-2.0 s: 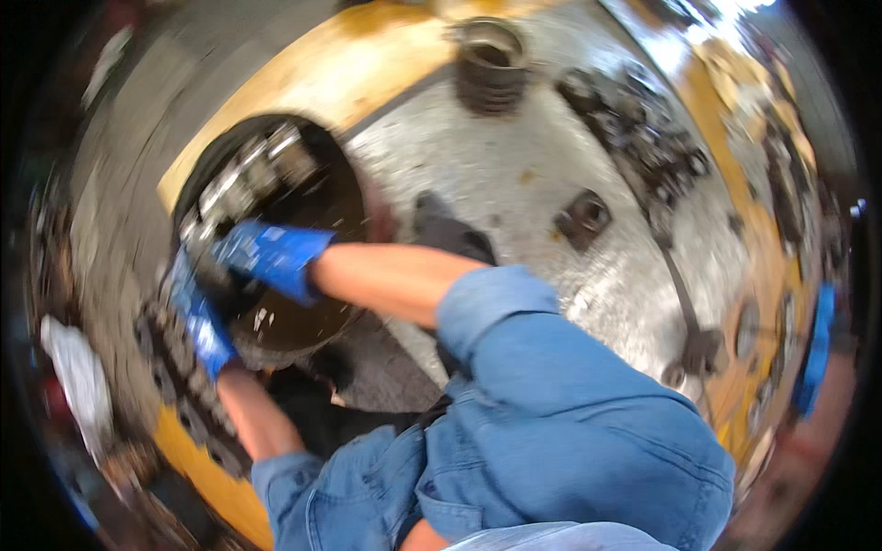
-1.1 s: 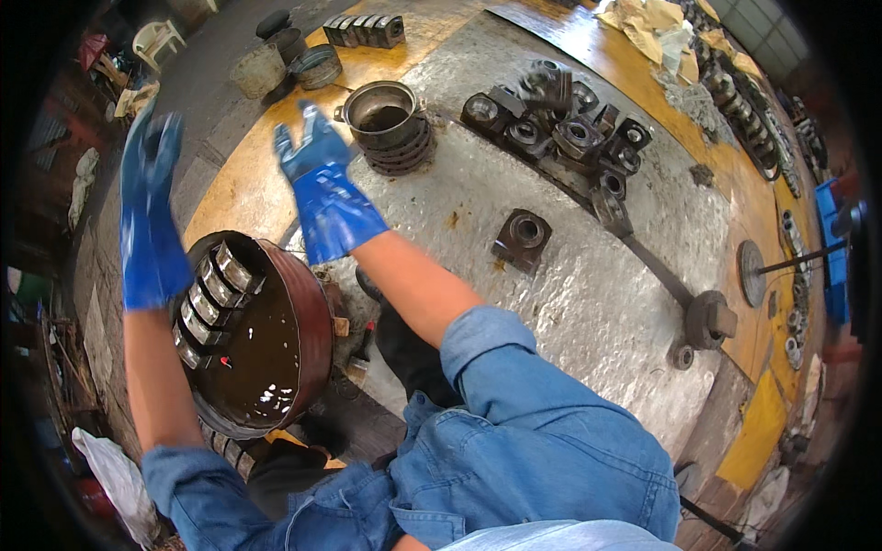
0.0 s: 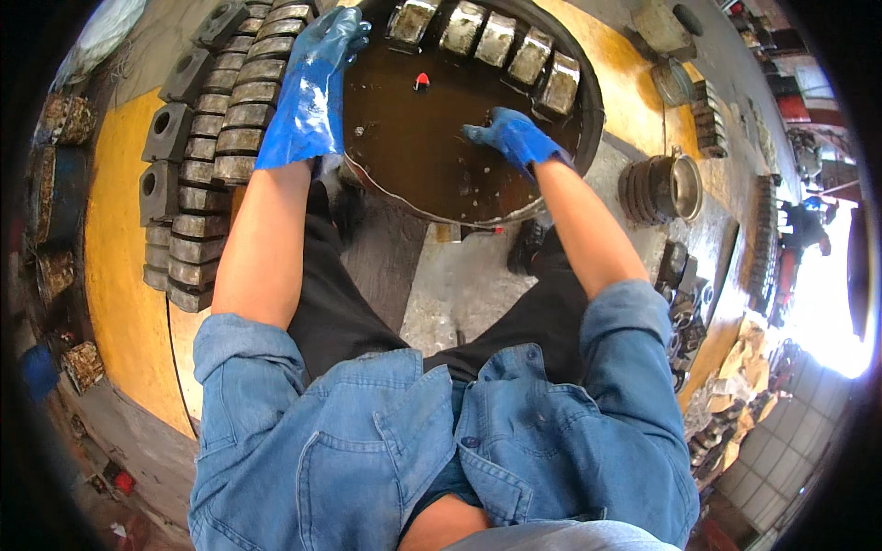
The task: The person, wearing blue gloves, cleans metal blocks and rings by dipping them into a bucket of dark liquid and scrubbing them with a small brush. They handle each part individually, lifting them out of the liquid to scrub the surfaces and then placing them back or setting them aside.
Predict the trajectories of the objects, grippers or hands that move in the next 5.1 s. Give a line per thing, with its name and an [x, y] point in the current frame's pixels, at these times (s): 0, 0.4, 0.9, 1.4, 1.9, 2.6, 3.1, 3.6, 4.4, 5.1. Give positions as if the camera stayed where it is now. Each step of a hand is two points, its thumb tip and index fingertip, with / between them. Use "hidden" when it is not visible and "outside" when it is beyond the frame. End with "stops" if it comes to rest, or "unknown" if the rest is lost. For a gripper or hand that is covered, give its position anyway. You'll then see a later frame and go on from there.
rounded metal block with large bore: [413, 19] [413, 19] [413, 19] [415, 13] [420, 11] [410, 58] [439, 107] [448, 101] [447, 89] [459, 94]
paintbrush with red-tipped handle: [420, 83] [427, 86] [473, 144] [504, 139] [523, 134] [536, 125] [508, 157] [488, 124] [461, 115] [450, 157]
left hand: [364, 38]/[361, 29] [363, 23]/[357, 20] [430, 42]/[410, 39] [429, 40]/[378, 8] [430, 32]/outside [426, 86]/[405, 57] [438, 141]/[432, 88] [436, 128]/[435, 87] [425, 76]/[425, 74] [440, 89]/[437, 77]
right hand: [466, 134]/[492, 112] [406, 101]/[419, 105] [461, 130]/[471, 132] [476, 144]/[483, 140] [489, 140]/[496, 144] [498, 122]/[507, 120] [478, 150]/[475, 136] [462, 119]/[469, 119] [481, 113]/[472, 107] [458, 150]/[444, 135]

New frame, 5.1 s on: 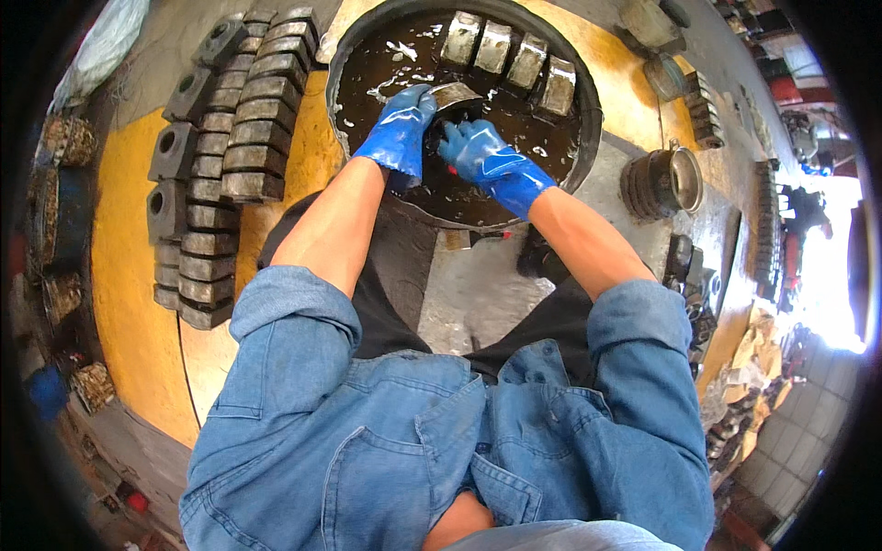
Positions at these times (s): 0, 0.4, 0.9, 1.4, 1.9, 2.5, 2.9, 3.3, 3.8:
rounded metal block with large bore: [453, 102] [466, 109] [463, 121] [431, 137] [441, 131] [457, 129] [462, 127] [457, 125] [467, 127]
paintbrush with red-tipped handle: [451, 164] [468, 138] [521, 134] [442, 142] [468, 134] [489, 150] [506, 153] [459, 181] [462, 171]
left hand: [435, 98]/[431, 87] [442, 104]/[440, 92] [437, 117]/[427, 99] [391, 109]/[408, 119] [393, 104]/[408, 113] [403, 107]/[413, 118] [427, 123]/[434, 122] [429, 117]/[429, 124] [447, 118]/[429, 110]
right hand: [457, 157]/[442, 143] [451, 136]/[452, 129] [528, 117]/[527, 116] [436, 139]/[438, 132] [455, 131]/[456, 120] [517, 143]/[509, 142] [475, 140]/[473, 137] [462, 169]/[457, 162] [457, 171]/[456, 157]

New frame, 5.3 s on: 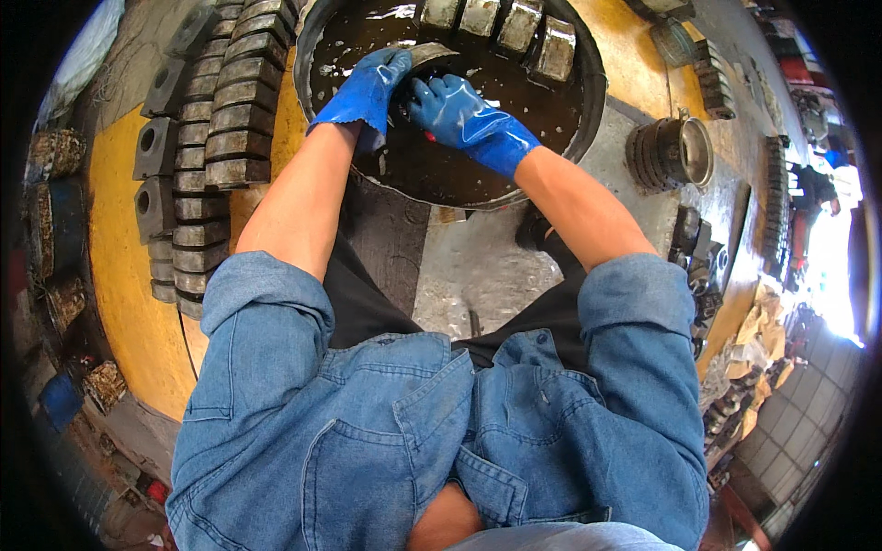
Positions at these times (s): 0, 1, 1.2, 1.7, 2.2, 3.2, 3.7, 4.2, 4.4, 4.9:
rounded metal block with large bore: [429, 61] [428, 62] [435, 62] [439, 68] [450, 66] [448, 79] [434, 65] [457, 71] [465, 76] [448, 80]
paintbrush with red-tipped handle: [429, 132] [478, 87] [456, 77] [452, 102] [489, 97] [509, 111] [448, 137] [528, 101] [537, 127] [500, 107]
left hand: [409, 58]/[410, 52] [408, 59]/[404, 55] [417, 62]/[408, 54] [424, 69]/[416, 62] [420, 69]/[413, 59] [423, 76]/[420, 62] [412, 108]/[416, 62] [428, 68]/[428, 67] [442, 114]/[442, 78] [427, 77]/[428, 71]
right hand: [429, 116]/[415, 104] [440, 71]/[432, 72] [426, 81]/[430, 80] [440, 96]/[443, 87] [449, 97]/[452, 91] [473, 90]/[460, 91] [449, 117]/[433, 103] [480, 87]/[471, 89] [492, 85]/[477, 84] [473, 102]/[473, 98]

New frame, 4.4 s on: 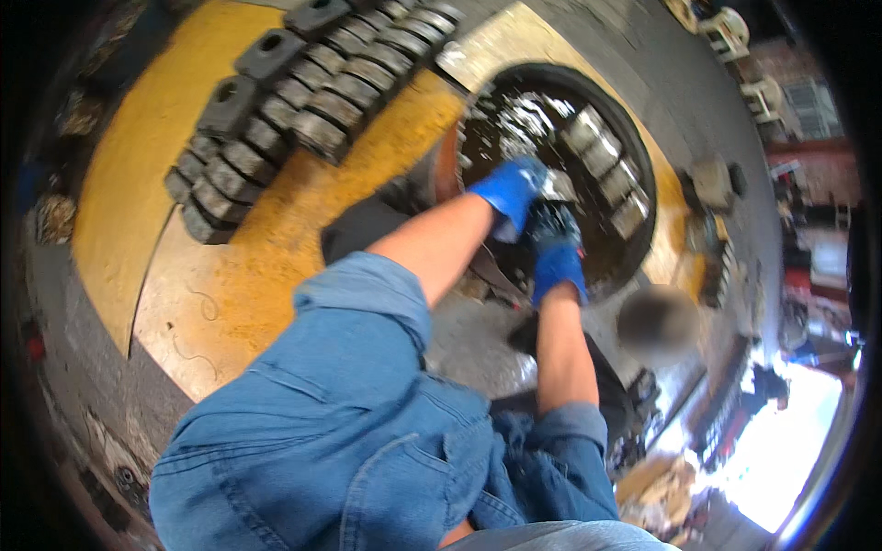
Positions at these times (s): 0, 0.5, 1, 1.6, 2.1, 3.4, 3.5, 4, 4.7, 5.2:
rounded metal block with large bore: [557, 187] [551, 186] [549, 202] [528, 198] [548, 198] [497, 191] [500, 199] [540, 169] [535, 168] [548, 211]
paintbrush with red-tipped handle: [579, 251] [568, 224] [592, 211] [575, 223] [585, 202] [608, 228] [599, 222] [563, 206] [562, 209] [615, 236]
left hand: [524, 206]/[538, 178] [541, 175]/[539, 169] [531, 176]/[532, 160] [522, 148]/[521, 158] [532, 221]/[547, 169] [489, 166]/[488, 152] [515, 168]/[503, 156] [543, 188]/[521, 149] [532, 179]/[517, 149] [522, 216]/[547, 188]
right hand: [564, 202]/[551, 195] [553, 210]/[552, 206] [582, 198]/[583, 194] [564, 214]/[567, 205] [588, 191]/[582, 189] [615, 224]/[604, 223] [605, 217]/[597, 220] [553, 200]/[554, 191] [559, 210]/[559, 212] [615, 227]/[610, 228]

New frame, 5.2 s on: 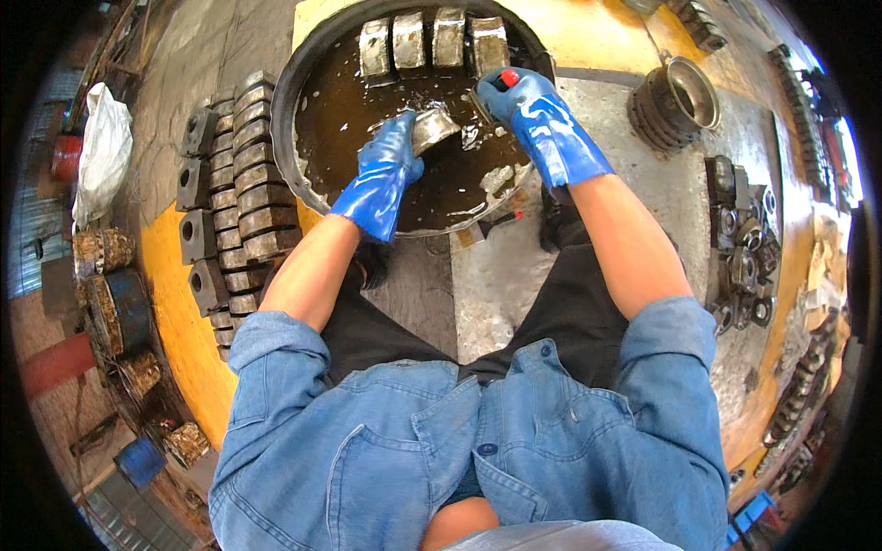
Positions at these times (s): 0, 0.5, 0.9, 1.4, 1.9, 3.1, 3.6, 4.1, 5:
rounded metal block with large bore: [434, 131] [395, 134] [397, 126] [415, 107] [432, 115] [460, 114] [419, 140] [385, 149] [389, 140]
paintbrush with red-tipped handle: [496, 91] [486, 63] [550, 56] [564, 51] [541, 63] [566, 49] [474, 90] [436, 153] [416, 132]
left hand: [416, 159]/[413, 116] [470, 133]/[470, 109] [452, 144]/[449, 119] [396, 158]/[398, 123] [398, 127]/[397, 115] [462, 140]/[440, 84] [411, 166]/[379, 110] [378, 181]/[352, 121] [388, 166]/[364, 115]
right hand: [480, 86]/[489, 88] [480, 67]/[483, 72] [533, 57]/[539, 63] [533, 50]/[538, 61] [513, 61]/[518, 58] [539, 39]/[537, 50] [461, 77]/[464, 76] [419, 164]/[406, 150] [423, 129]/[415, 118]

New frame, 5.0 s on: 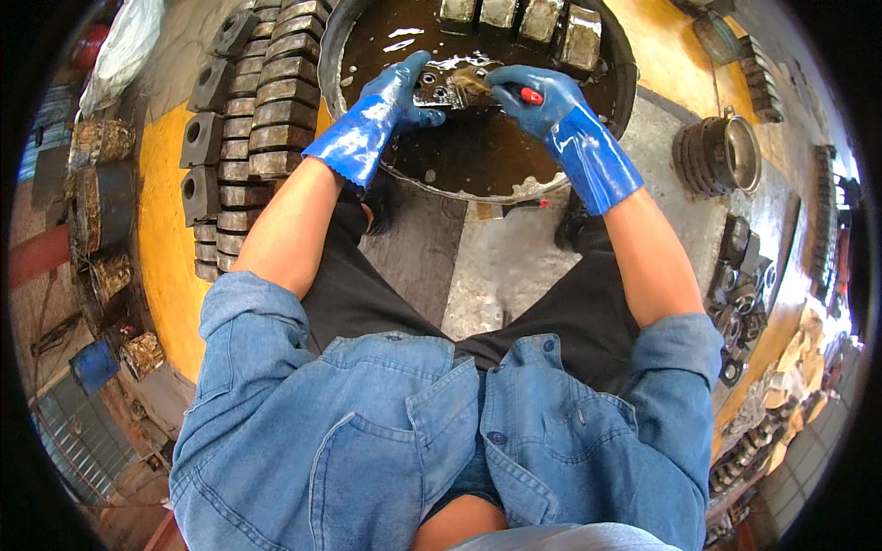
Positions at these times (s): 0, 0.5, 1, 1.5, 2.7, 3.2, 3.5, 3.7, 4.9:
rounded metal block with large bore: [448, 88] [451, 90] [457, 95] [455, 109] [461, 105] [460, 109] [460, 109] [460, 109] [456, 93]
paintbrush with red-tipped handle: [493, 90] [488, 115] [520, 66] [541, 1] [554, 8] stops
thin bent metal rod: hidden hidden hidden hidden [639, 44] [495, 69] [483, 83] [497, 71] [501, 73]
left hand: [437, 114]/[427, 54] [438, 115]/[426, 54] [437, 117]/[427, 66] [424, 138]/[421, 79] [440, 130]/[429, 80] [451, 58]/[451, 53] [458, 66]/[461, 57] [456, 81]/[439, 45] [434, 127]/[422, 80]
right hand: [495, 89]/[490, 75] [471, 120]/[464, 104] [512, 63]/[508, 52] [594, 1]/[588, 5] [661, 46]/[665, 52] [544, 76]/[524, 74] [506, 111]/[499, 104] [514, 103]/[508, 96] [516, 97]/[513, 99]

